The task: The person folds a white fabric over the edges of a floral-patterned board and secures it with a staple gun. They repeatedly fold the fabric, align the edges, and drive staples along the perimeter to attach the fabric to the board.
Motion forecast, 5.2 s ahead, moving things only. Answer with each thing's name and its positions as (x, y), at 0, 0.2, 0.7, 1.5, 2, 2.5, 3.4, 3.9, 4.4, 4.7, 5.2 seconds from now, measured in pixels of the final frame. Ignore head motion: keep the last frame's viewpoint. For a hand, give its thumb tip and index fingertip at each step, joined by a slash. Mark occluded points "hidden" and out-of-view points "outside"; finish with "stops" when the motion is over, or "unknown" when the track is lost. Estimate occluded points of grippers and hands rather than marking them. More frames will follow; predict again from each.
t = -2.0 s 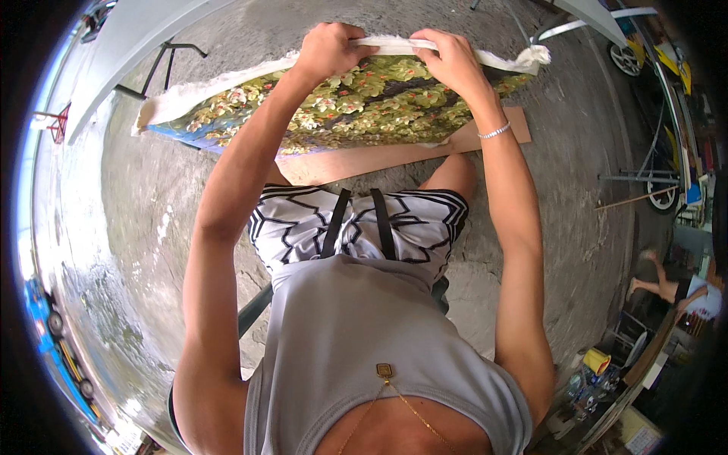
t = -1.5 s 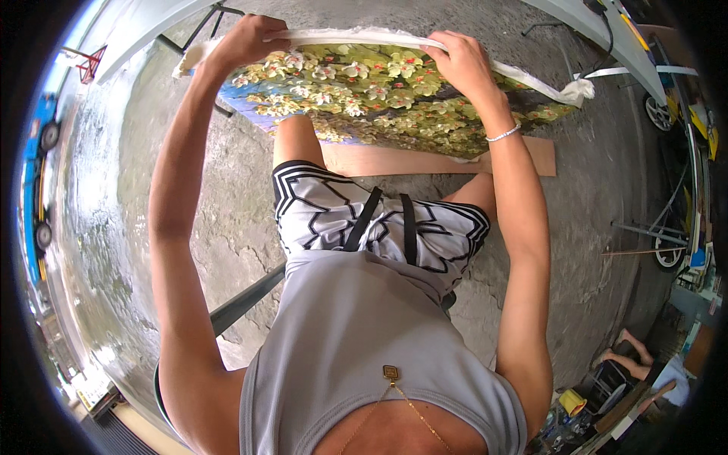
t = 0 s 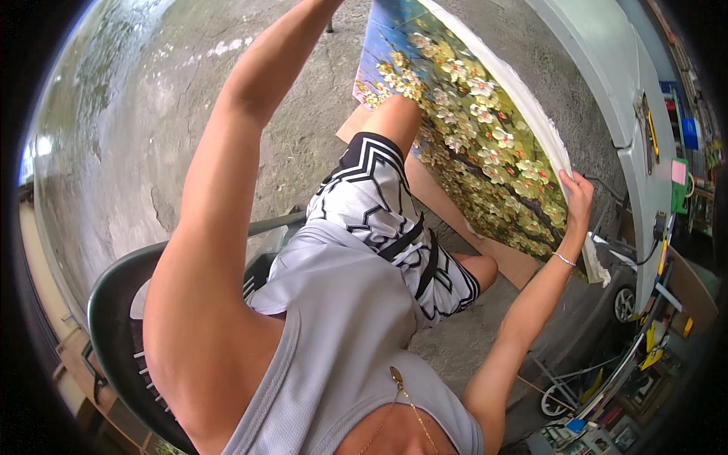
floral painted canvas on wooden frame: (472, 142) (469, 141) (474, 137) (471, 127) (515, 167) (529, 191) (521, 193) (522, 189) (521, 187) (519, 185) (544, 211)
dark green plastic chair: (131, 318) (131, 318) (131, 318) (131, 318) (131, 318) (131, 318) (131, 318) (131, 318) (399, 348) (461, 365) (491, 351)
left hand: outside outside (376, 21)/(373, 18) (385, 16)/(387, 11) (549, 127)/(558, 106) (544, 154)/(532, 127) (540, 151)/(537, 131) (525, 152)/(520, 121) (511, 150)/(506, 117) (506, 145)/(501, 114) (572, 203)/(572, 184)
right hand: (561, 168)/(555, 169) (564, 171)/(559, 170) (564, 173)/(559, 173) (564, 180)/(563, 177) (549, 163)/(550, 165) (588, 268)/(596, 262) (591, 276)/(593, 274) (382, 333)/(365, 332) (402, 336)/(389, 329) (460, 331)/(451, 326) (565, 296)/(577, 292)

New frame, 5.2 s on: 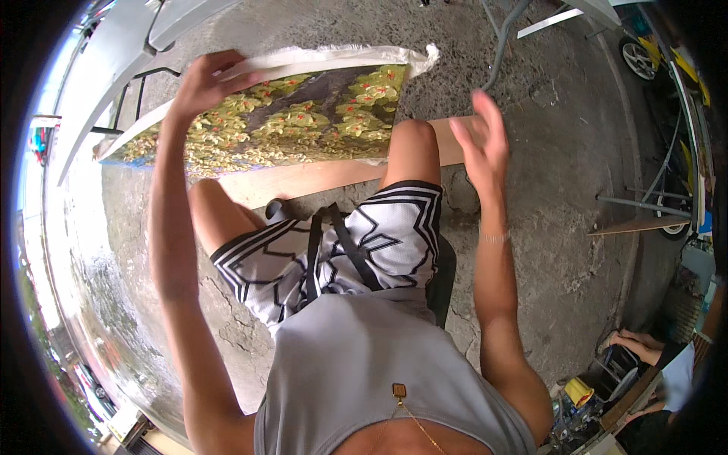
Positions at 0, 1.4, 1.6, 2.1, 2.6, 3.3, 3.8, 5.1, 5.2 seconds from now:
floral painted canvas on wooden frame: (256, 119) (251, 128) (252, 129) (253, 126) (257, 125) (291, 120) (300, 124) (252, 145) (263, 144)
left hand: (257, 76)/(248, 67) (377, 73)/(387, 55) (379, 76)/(390, 57) (377, 85)/(390, 61) (381, 74)/(392, 49) (394, 50)/(374, 49) (381, 82)/(395, 77) (422, 104)/(415, 94) (423, 113)/(415, 102)
right hand: (455, 121)/(479, 94) (413, 53)/(411, 50) (421, 72)/(407, 52) (412, 76)/(407, 54) (414, 69)/(405, 48) (410, 53)/(410, 58) (409, 70)/(403, 71) outside outside

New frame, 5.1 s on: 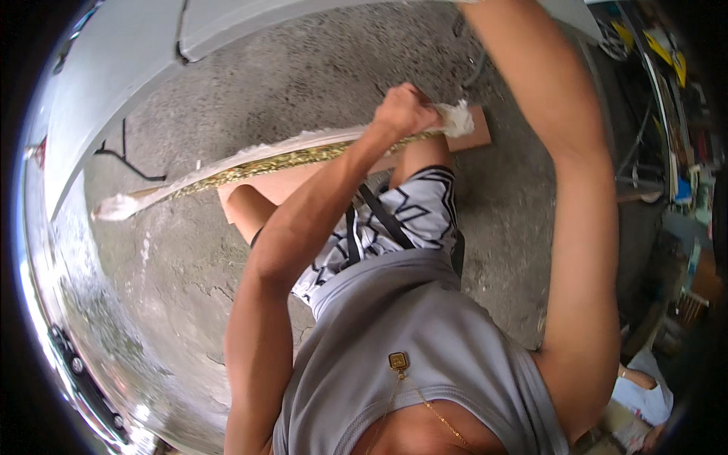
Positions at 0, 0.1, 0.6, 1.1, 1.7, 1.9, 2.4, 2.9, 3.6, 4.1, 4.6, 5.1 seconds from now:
floral painted canvas on wooden frame: (279, 157) (292, 156) (309, 157) (328, 155) (330, 154) (330, 155) (329, 157) (323, 157) (307, 161) (261, 172) (250, 168) (238, 159)
chrome and yellow staple gun: hidden hidden (477, 207) (453, 201) (457, 200) (458, 199) (457, 199) (460, 196) (550, 155) outside outside outside
left hand: (433, 121)/(424, 109) (434, 128)/(424, 116) (432, 153)/(419, 141) (439, 163)/(428, 155) (436, 161)/(427, 157) (438, 161)/(430, 157) (440, 160)/(433, 155) (441, 162)/(435, 156) (439, 159)/(427, 154) (436, 145)/(426, 131) (452, 138)/(441, 124) (456, 114)/(454, 101)
right hand: outside outside (465, 235)/(470, 221) (436, 227)/(449, 220) (439, 225)/(451, 221) (440, 223)/(453, 221) (439, 221)/(451, 221) (437, 213)/(453, 218) (524, 179)/(533, 176) outside outside (450, 100)/(443, 85)

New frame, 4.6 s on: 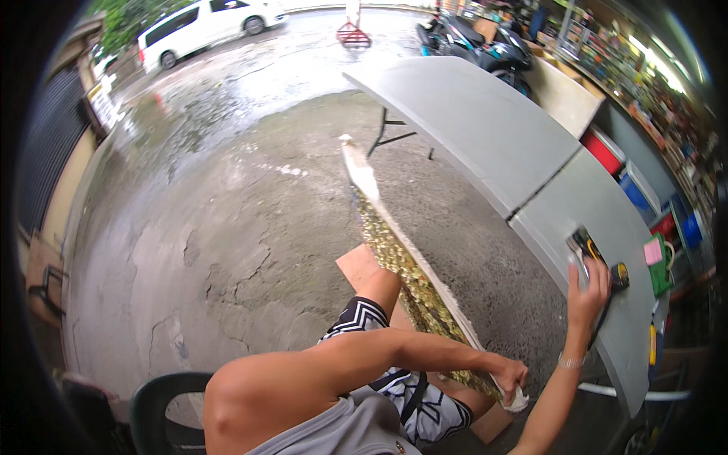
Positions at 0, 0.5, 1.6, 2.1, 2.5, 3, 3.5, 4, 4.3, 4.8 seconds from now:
floral painted canvas on wooden frame: (415, 279) (421, 267) (453, 298) (457, 301) (458, 305) (458, 311) (456, 306) (463, 328) (467, 334) (454, 333)
chrome and yellow staple gun: (586, 253) (588, 262) (588, 262) (588, 262) (588, 262) (588, 262) (588, 262) (588, 262) (588, 262) (614, 326)
left hand: (503, 404)/(506, 393) (521, 394)/(527, 389) (512, 353)/(520, 343) (517, 361)/(517, 354) (516, 358)/(521, 354) (521, 358)/(523, 354) (518, 361)/(521, 344) (507, 373)/(508, 359) (497, 384)/(495, 376) (497, 381)/(499, 373)
right hand: (576, 266)/(588, 260) (531, 384)/(534, 375) (525, 376)/(537, 364) (522, 372)/(529, 363) (522, 371)/(530, 361) (527, 369)/(531, 361) (519, 364)/(518, 360) (514, 371)/(515, 369) (528, 380)/(528, 378) (581, 269)/(584, 266)

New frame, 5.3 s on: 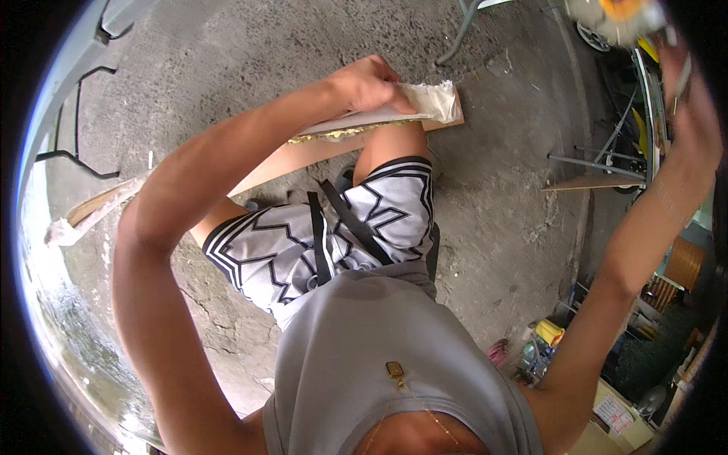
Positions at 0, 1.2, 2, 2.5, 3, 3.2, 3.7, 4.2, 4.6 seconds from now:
floral painted canvas on wooden frame: (290, 139) (275, 142) (273, 141) (263, 140) (217, 160) (279, 135) (282, 125) (243, 130) (213, 134)
chrome and yellow staple gun: (631, 23) (433, 204) (434, 201) (456, 205) outside outside hidden hidden hidden
left hand: (407, 109)/(395, 95) (415, 153)/(406, 147) (417, 151)/(409, 146) (418, 147)/(405, 140) (394, 127)/(387, 117) (398, 117)/(385, 106) (401, 93)/(389, 62) (355, 84)/(335, 54) (369, 70)/(348, 61)
right hand: (658, 56)/(647, 34) (407, 243)/(420, 234) (398, 230)/(416, 229) (429, 235)/(447, 248) outside outside (390, 65)/(396, 36) (386, 77)/(388, 66) (380, 71)/(381, 60)

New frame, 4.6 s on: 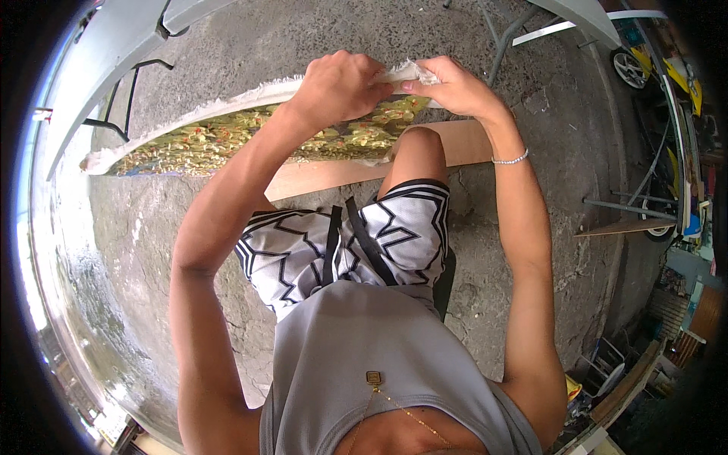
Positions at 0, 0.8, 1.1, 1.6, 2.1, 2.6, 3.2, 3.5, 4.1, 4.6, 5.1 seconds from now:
floral painted canvas on wooden frame: (248, 131) (260, 128) (261, 131) (292, 136) (256, 142) (256, 149) (257, 154) (268, 149) (283, 146) (280, 149) (276, 149)
chrome and yellow staple gun: hidden hidden hidden hidden hidden hidden (480, 188) (424, 210) (420, 208) (422, 208) (428, 208)
left hand: (390, 89)/(373, 80) (374, 86)/(386, 70) (388, 82)/(383, 77) (390, 100)/(378, 83) (391, 124)/(389, 113) (400, 119)/(396, 114) (402, 148)/(394, 135) (400, 153)/(394, 149) (404, 157)/(397, 155) stops
right hand: (401, 91)/(405, 83) (411, 89)/(404, 71) (408, 81)/(408, 74) (403, 104)/(407, 92) (411, 105)/(416, 91) outside (464, 215)/(474, 204) (399, 241)/(422, 237) (396, 235)/(418, 231) (397, 230)/(417, 237) (394, 217)/(413, 242)

